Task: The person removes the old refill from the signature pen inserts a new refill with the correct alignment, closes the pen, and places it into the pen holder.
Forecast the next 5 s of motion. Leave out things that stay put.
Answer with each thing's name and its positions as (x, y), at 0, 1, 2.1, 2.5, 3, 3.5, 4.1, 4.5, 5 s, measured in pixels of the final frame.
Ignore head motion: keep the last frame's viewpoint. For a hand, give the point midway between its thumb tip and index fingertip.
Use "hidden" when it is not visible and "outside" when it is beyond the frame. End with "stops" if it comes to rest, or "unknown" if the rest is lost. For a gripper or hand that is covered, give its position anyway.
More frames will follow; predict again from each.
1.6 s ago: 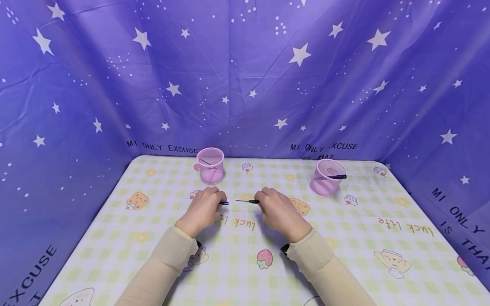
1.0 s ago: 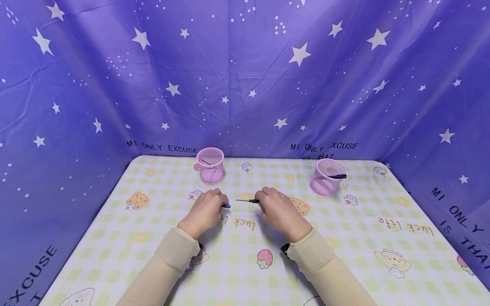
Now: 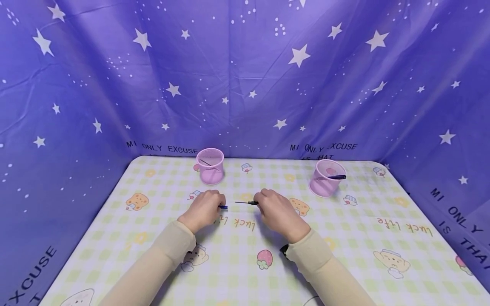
blue pen barrel: (223, 207) (224, 207) (224, 208) (224, 208) (201, 208) stops
left hand: (226, 209) (225, 209) (226, 210) (226, 209) (231, 202) (237, 204) (243, 206) stops

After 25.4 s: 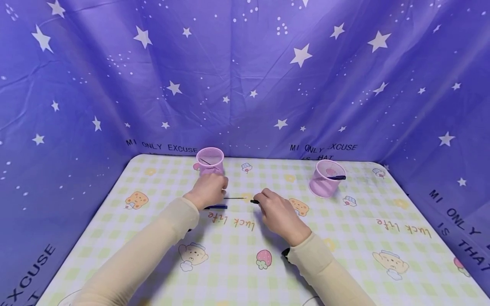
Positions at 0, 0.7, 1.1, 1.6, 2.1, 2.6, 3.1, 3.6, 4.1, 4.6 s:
left hand: (230, 192) (226, 179) (224, 171) stops

